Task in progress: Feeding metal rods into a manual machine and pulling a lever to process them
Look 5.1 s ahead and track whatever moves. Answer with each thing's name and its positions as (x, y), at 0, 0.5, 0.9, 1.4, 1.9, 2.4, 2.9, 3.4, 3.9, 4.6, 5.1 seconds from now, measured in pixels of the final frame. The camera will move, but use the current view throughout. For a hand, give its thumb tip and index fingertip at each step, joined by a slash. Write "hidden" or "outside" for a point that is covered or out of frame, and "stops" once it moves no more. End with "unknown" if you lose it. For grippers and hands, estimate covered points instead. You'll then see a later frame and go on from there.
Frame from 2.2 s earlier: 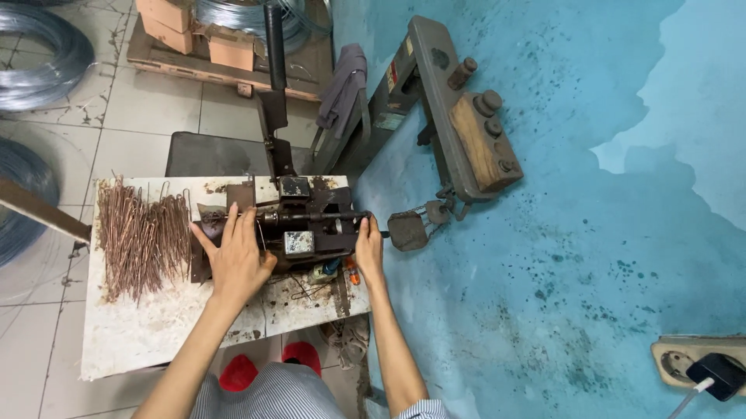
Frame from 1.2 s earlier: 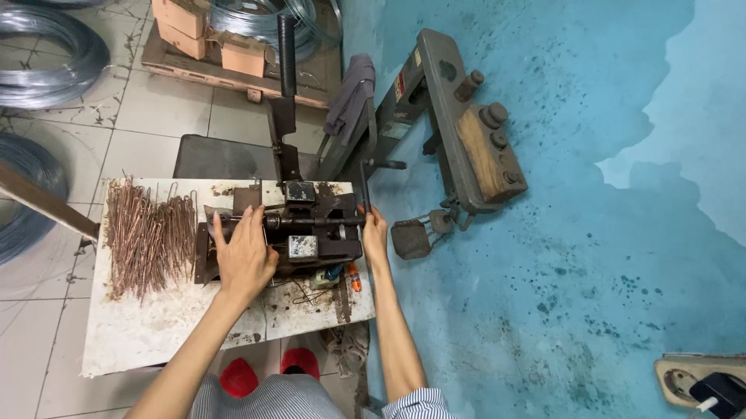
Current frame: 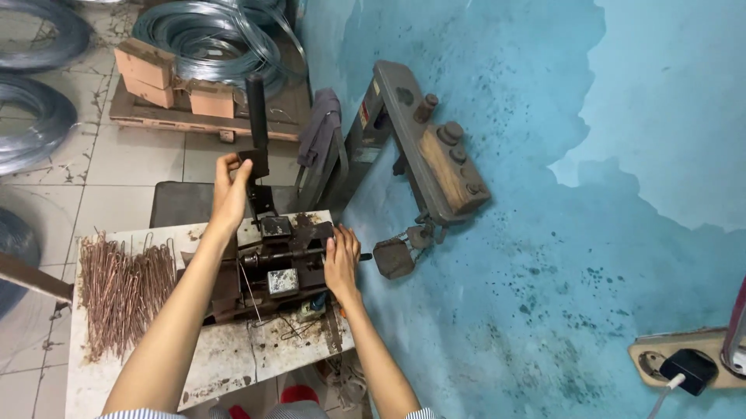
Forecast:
black-handled clamp lever: (260, 149) (277, 177) (288, 278) stops
metal hand crank: (353, 255) (352, 254) (350, 254) (353, 250) (348, 273) (364, 234) (344, 237) (354, 280) (357, 279) (353, 214) (343, 238)
left hand: (249, 160)/(238, 154) (311, 184)/(277, 145) (320, 330)/(320, 325) (346, 361)/(324, 332) (348, 340)/(333, 322) (346, 340)/(337, 320) (344, 334)/(332, 320) (345, 334)/(332, 319) (343, 334)/(333, 319) (343, 336)/(333, 322) (340, 323)/(330, 316)
right hand: (330, 240)/(331, 229) (331, 236)/(332, 226) (330, 238)/(331, 227) (352, 250)/(350, 237) (355, 305)/(355, 294) (389, 215)/(401, 215) (353, 242)/(341, 219) (376, 312)/(369, 306) (379, 304)/(379, 304) (369, 194)/(379, 170) (356, 255)/(340, 221)

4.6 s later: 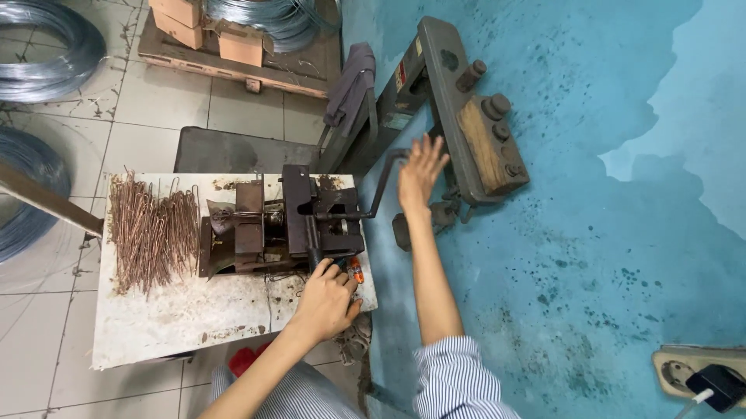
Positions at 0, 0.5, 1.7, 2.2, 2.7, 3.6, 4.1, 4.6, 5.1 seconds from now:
metal hand crank: (382, 184) (366, 205) (388, 191) (368, 186) (368, 220) (377, 180) (369, 224) (392, 225) (367, 195)
left hand: (361, 304)/(351, 289) (359, 291)/(350, 283) (367, 304)/(344, 304) (356, 312)/(341, 310) (349, 306)/(340, 308) (346, 309)/(338, 310) (350, 314)/(339, 314) (350, 309)/(340, 311) (348, 307)/(340, 310)
right hand: (401, 164)/(416, 140) (377, 224)/(365, 188) (430, 170)/(429, 163) (388, 182)/(380, 149) (374, 242)/(367, 231) (388, 158)/(401, 135) (379, 252)/(368, 240) (426, 233)/(435, 235) (380, 188)/(373, 165)

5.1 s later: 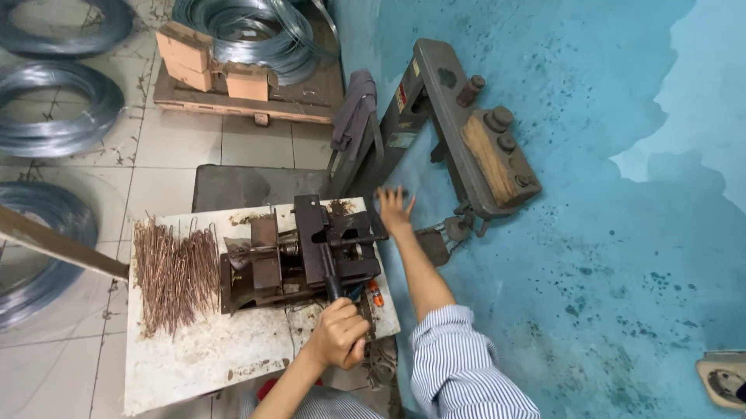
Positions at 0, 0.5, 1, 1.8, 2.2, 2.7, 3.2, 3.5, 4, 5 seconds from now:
black-handled clamp lever: (330, 274) (331, 278) (331, 276) (337, 275) (333, 273) (337, 250) (302, 132) (296, 128) stops
metal hand crank: (377, 218) (389, 273) (402, 228) (384, 245) (386, 255) (391, 249) (391, 249) (391, 249) (396, 247) (386, 243)
left hand: (364, 338)/(357, 340) (365, 340)/(359, 342) (369, 340)/(360, 340) (372, 339)/(364, 341) (370, 325)/(380, 323) (291, 248)/(280, 230) (290, 256)/(279, 226) (288, 258)/(279, 225) (286, 259)/(279, 223) (287, 261)/(265, 230)
right hand: (389, 209)/(379, 187) (410, 305)/(409, 304) (448, 213)/(444, 210) (391, 268)/(383, 248) (382, 296)/(388, 285) (331, 281)/(344, 263) (293, 115)/(302, 95) (302, 137)/(305, 106) (384, 217)/(385, 221) (362, 221)/(366, 216)

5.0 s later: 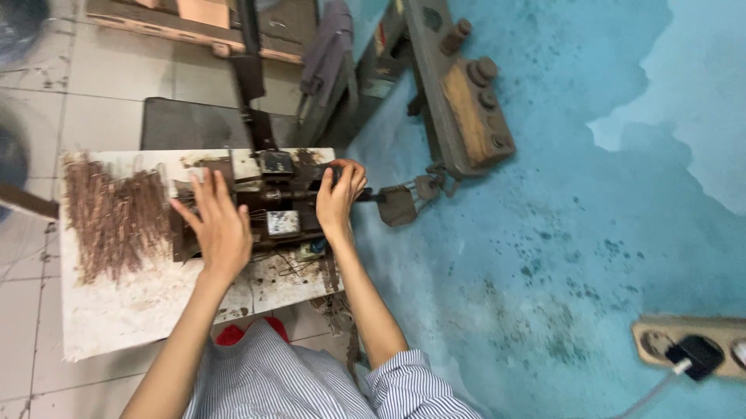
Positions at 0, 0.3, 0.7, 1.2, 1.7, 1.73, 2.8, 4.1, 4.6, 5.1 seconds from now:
thin looped copper rod: hidden hidden hidden hidden (134, 218) (131, 218) (245, 194) (239, 198) (226, 196) (227, 196)
left hand: (244, 208)/(218, 172) (218, 216)/(207, 188) (139, 238)/(128, 238) (145, 222)/(134, 217) (125, 196)/(118, 198) (120, 195)/(114, 196) (185, 199)/(189, 195) (222, 233)/(229, 200) (253, 230)/(233, 199) (254, 233)/(229, 195)
right hand: (329, 170)/(334, 166) (248, 193)/(246, 188) (147, 258)/(142, 240) (162, 235)/(162, 231) (132, 234)/(126, 215) (130, 233)/(125, 216) (300, 187)/(296, 188) (274, 203)/(276, 201) (240, 274)/(242, 240) (264, 260)/(256, 252)

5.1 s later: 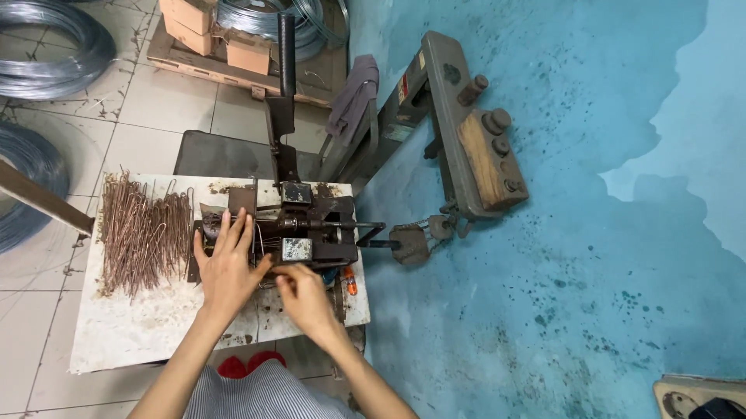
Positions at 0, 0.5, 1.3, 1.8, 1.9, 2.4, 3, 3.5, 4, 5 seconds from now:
black-handled clamp lever: (287, 94) (287, 94) (287, 94) (287, 94) (287, 94) (287, 94) (287, 94) (287, 94) (286, 104) (302, 248)
metal hand crank: (371, 234) (377, 232) (371, 235) (371, 237) (371, 234) (369, 234) (359, 209) (368, 233) (356, 239) (363, 238)
left hand: (271, 257)/(252, 219) (260, 259)/(263, 221) (260, 260)/(263, 219) (262, 257)/(256, 210) (263, 257)/(253, 208) (262, 259)/(253, 212) (262, 257)/(254, 212) (264, 212)/(242, 190) (297, 115)/(267, 80) (323, 317)/(316, 307)
right hand: (277, 284)/(270, 275) (373, 226)/(388, 219) (374, 223)/(372, 221) (371, 222)/(367, 221) (372, 222)/(366, 218) (363, 218)/(359, 238) (367, 220)/(360, 221) (365, 222)/(369, 221) (324, 237)/(321, 222) (351, 226)/(351, 217)

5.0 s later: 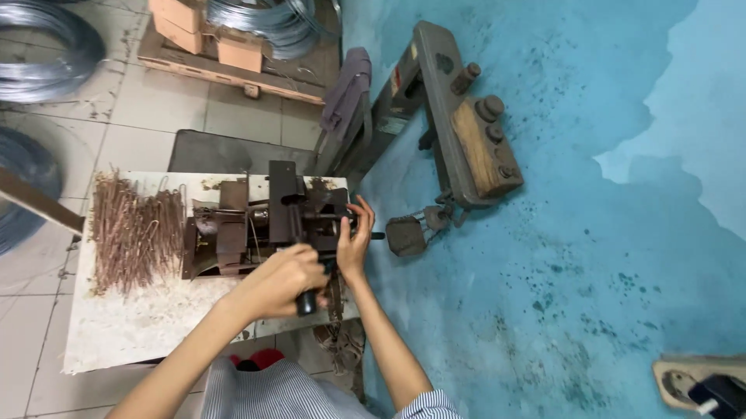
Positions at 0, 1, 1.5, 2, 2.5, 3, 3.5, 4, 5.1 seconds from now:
metal hand crank: (360, 227) (357, 236) (376, 231) (359, 185) (356, 238) (374, 216) (352, 197) (364, 248) (359, 217)
left hand: (322, 305)/(315, 296) (353, 298)/(347, 282) (352, 298)/(346, 283) (354, 291)/(341, 276) (350, 283)/(340, 274) (354, 288)/(342, 276) (349, 277)/(343, 261) (349, 274)/(342, 270) (347, 280)/(341, 269)
right hand: (348, 216)/(347, 206) (358, 262)/(358, 254) (417, 238)/(413, 236) (390, 174)/(378, 138) (361, 269)/(361, 262) (419, 216)/(424, 219) (373, 198)/(358, 170) (382, 284)/(379, 277) (360, 220)/(356, 202)

